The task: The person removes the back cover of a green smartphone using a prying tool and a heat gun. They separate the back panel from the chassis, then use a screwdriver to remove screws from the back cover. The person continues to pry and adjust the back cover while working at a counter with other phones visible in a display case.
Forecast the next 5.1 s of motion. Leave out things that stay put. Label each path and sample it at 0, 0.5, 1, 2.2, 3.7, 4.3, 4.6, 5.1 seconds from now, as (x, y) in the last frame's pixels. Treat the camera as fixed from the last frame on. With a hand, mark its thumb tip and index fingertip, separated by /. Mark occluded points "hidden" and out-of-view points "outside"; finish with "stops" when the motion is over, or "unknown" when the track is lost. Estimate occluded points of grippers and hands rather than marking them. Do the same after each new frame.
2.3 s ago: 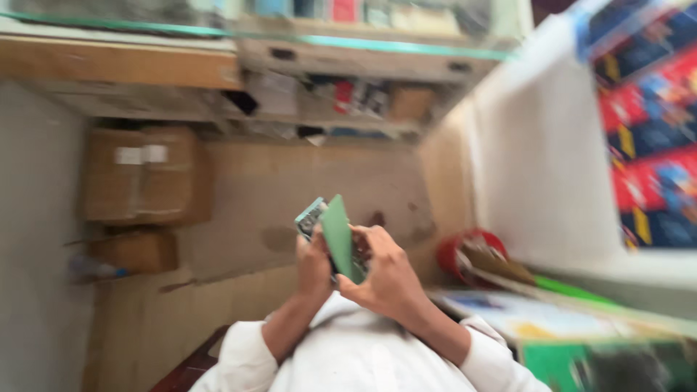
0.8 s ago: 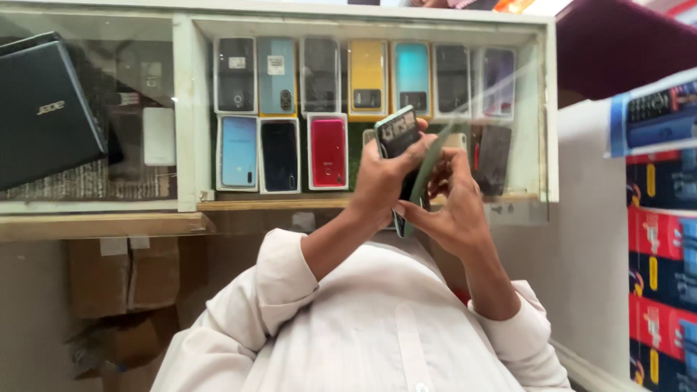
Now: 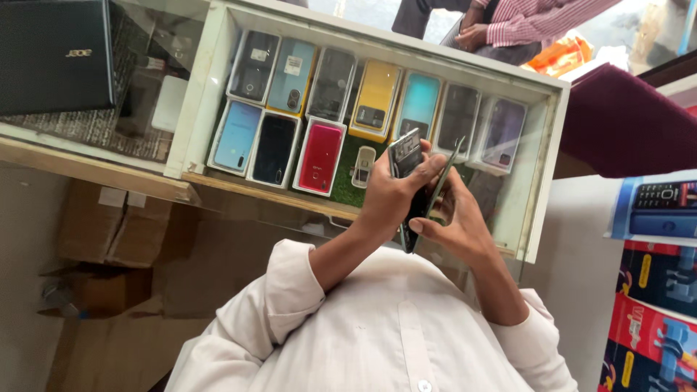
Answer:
smartphone chassis with exposed internals: (408, 187) (394, 191) (399, 189) (405, 194) (370, 179) (366, 196) (363, 205) (362, 205)
green phone back cover: (438, 189) (423, 193) (434, 193) (451, 199) (393, 202) (374, 205) (360, 213) (356, 226)
black and yellow Meibo card: (482, 196) (482, 196) (482, 196) (482, 196) (482, 196) (482, 196) (476, 203) (463, 244)
left hand: (437, 162)/(429, 151) (406, 152)/(412, 157) (419, 154)/(422, 155) (429, 179)/(431, 159) (390, 178)/(413, 184) (375, 182)/(407, 188) (359, 199)/(392, 193) (356, 213)/(391, 205)
right hand: (413, 223)/(426, 162) (402, 226)/(412, 168) (416, 226)/(416, 185) (432, 230)/(429, 189) (416, 210)/(415, 206) (443, 201)/(439, 200) (453, 218)/(494, 199) (469, 277)/(466, 264)

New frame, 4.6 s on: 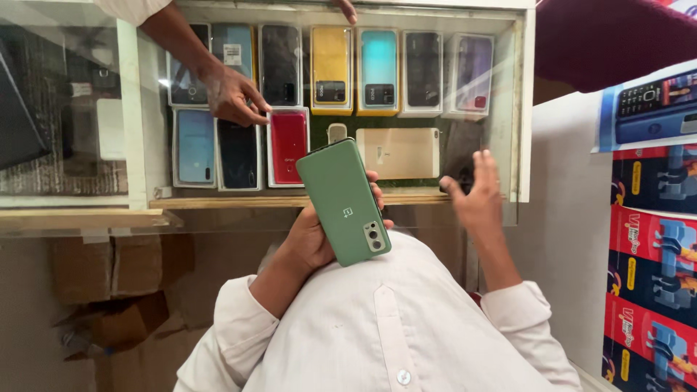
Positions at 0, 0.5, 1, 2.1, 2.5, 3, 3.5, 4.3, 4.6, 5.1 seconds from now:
smartphone chassis with exposed internals: (344, 194) (343, 195) (355, 201) (339, 192) (336, 193) (354, 264) (373, 287) (379, 297) (376, 305) (369, 307)
green phone back cover: (343, 203) (342, 217) (350, 209) (344, 229) (344, 233) (391, 316) (401, 344) (405, 356) (405, 363) (401, 370)
black and yellow Meibo card: (461, 155) (456, 199) (511, 247) (460, 166) (455, 167) (508, 245) (512, 276) (518, 297) (517, 312) (517, 313)
left hand: (338, 190)/(371, 172) (339, 205)/(373, 186) (360, 202)/(385, 184) (359, 204)/(380, 182) (364, 225)/(377, 183) (388, 270)/(401, 237) (391, 302)/(403, 259) (397, 302)/(412, 269) (397, 305)/(414, 282) (397, 312)/(415, 289)
right hand: (440, 175)/(478, 146) (468, 229)/(462, 218) (516, 238)/(510, 235) (396, 225)/(395, 206) (400, 224)/(395, 208) (435, 246)/(423, 246) (429, 271)/(430, 266) (441, 275)/(433, 275) (419, 287)/(427, 282) (435, 289)/(428, 280)

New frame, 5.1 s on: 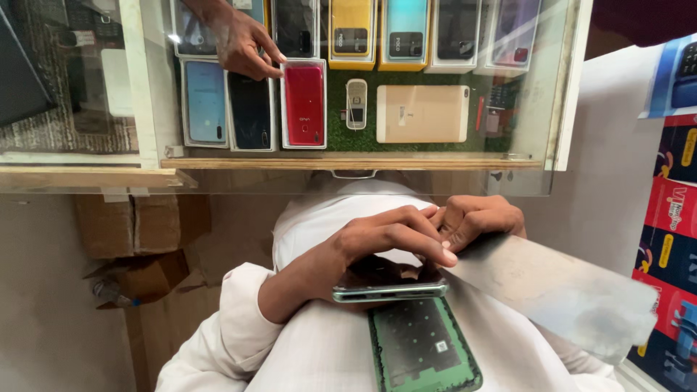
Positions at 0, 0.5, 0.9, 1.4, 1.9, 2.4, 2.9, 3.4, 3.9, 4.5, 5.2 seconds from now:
smartphone chassis with exposed internals: (390, 279) (388, 283) (396, 278) (389, 269) (398, 253) (379, 238) (358, 178) (357, 171) (352, 163) (360, 157) (371, 158)
green phone back cover: (423, 344) (417, 347) (423, 341) (418, 333) (418, 326) (402, 297) (361, 192) (361, 182) (351, 168) (358, 165) (367, 161)
black and yellow Meibo card: (553, 292) (546, 308) (554, 305) (550, 297) (545, 314) (540, 274) (470, 151) (465, 131) (461, 129) (441, 126) (459, 198)
left hand: (420, 284)/(442, 262) (417, 302)/(437, 266) (419, 292)/(436, 254) (418, 275)/(440, 248) (410, 266)/(442, 239) (402, 265)/(430, 222) (317, 161)/(393, 152) (331, 152)/(393, 145) (284, 144)/(385, 130) (295, 132)/(379, 131) (337, 123)/(405, 132)
right hand: (459, 261)/(452, 251) (447, 263)/(456, 259) (438, 264)/(454, 257) (428, 257)/(449, 255) (450, 278)/(450, 269) (430, 249)/(437, 248) (418, 218)/(416, 191) (416, 201)/(415, 181) (418, 196)/(416, 182) (415, 194)/(413, 185) (420, 204)/(420, 195)

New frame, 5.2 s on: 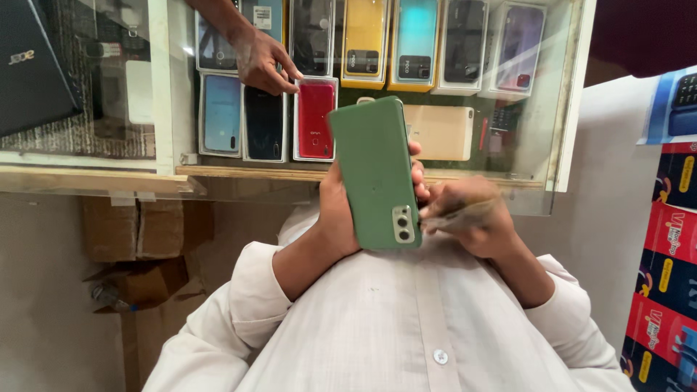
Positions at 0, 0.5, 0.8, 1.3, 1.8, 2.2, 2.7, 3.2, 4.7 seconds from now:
smartphone chassis with exposed internals: (380, 172) (360, 162) (351, 147) (393, 148) (393, 153) (396, 160) (391, 168) (383, 161) (390, 160)
green phone back cover: (376, 174) (364, 164) (384, 148) (419, 135) (415, 139) (420, 149) (426, 151) (437, 142) (460, 144)
black and yellow Meibo card: (463, 213) (493, 127) (474, 138) (508, 132) stops
left hand: (349, 138)/(413, 148) (345, 158)/(388, 125) (367, 154)/(395, 126) (411, 142)/(396, 111) (420, 153)/(392, 121) (427, 166)/(399, 127) (416, 171)/(398, 130) (393, 164)/(399, 124) (383, 160)/(418, 117)
right hand: (425, 218)/(425, 209) (460, 177)/(456, 179) (473, 170)/(510, 153) (431, 204)/(443, 154) (439, 202)/(441, 151) (427, 202)/(427, 183) (426, 201)/(427, 190) (430, 190)/(428, 188) (460, 188)/(450, 181)

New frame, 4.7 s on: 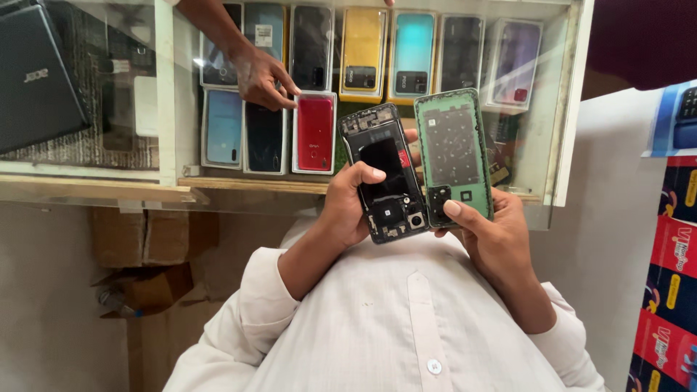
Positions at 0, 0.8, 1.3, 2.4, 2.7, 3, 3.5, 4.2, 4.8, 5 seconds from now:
smartphone chassis with exposed internals: (383, 174) (395, 160) (393, 159) (335, 157) (341, 157) (330, 151) (322, 144) stops
green phone back cover: (453, 159) (460, 148) (465, 146) (482, 149) (514, 149) (503, 154) (484, 138) (445, 146) (436, 155) (438, 152)
left hand: (376, 175)/(412, 132) (406, 197)/(408, 157) (407, 203)/(407, 155) (350, 165)/(348, 143) (351, 152)/(340, 140) (341, 148)/(325, 139) (330, 143)/(303, 125) (411, 154)/(415, 145) (418, 168)/(419, 162) (420, 167)/(422, 166)
right hand: (453, 203)/(444, 195) (455, 196)/(449, 189) (456, 197)/(449, 187) (470, 188)/(474, 160) (491, 172)/(491, 162) (481, 177)/(485, 168) (468, 163)/(471, 148) (445, 166)/(438, 150) (439, 169)/(438, 161) (446, 165)/(442, 155)

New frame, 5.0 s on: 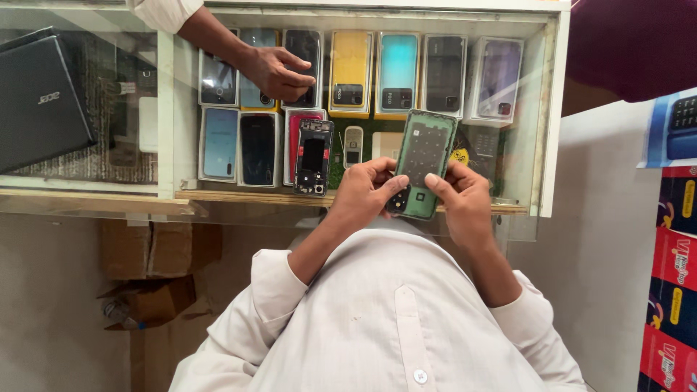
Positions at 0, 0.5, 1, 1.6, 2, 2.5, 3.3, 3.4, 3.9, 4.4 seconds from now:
green phone back cover: (423, 164) (417, 164) (397, 175) (391, 181) (391, 183) (394, 182) (397, 177) (397, 178) (401, 175) (400, 173)
left hand: (404, 179)/(407, 178) (395, 170)/(409, 175) (401, 177)/(400, 174) (393, 191)/(391, 189) (392, 193)/(392, 188) (394, 190)/(393, 188) (399, 187)/(398, 187) stops
right hand: (430, 177)/(427, 167) (434, 165)/(426, 160) (417, 172)/(413, 176) (400, 182)/(398, 186) (402, 182)/(395, 184) (403, 178)/(396, 180) stops

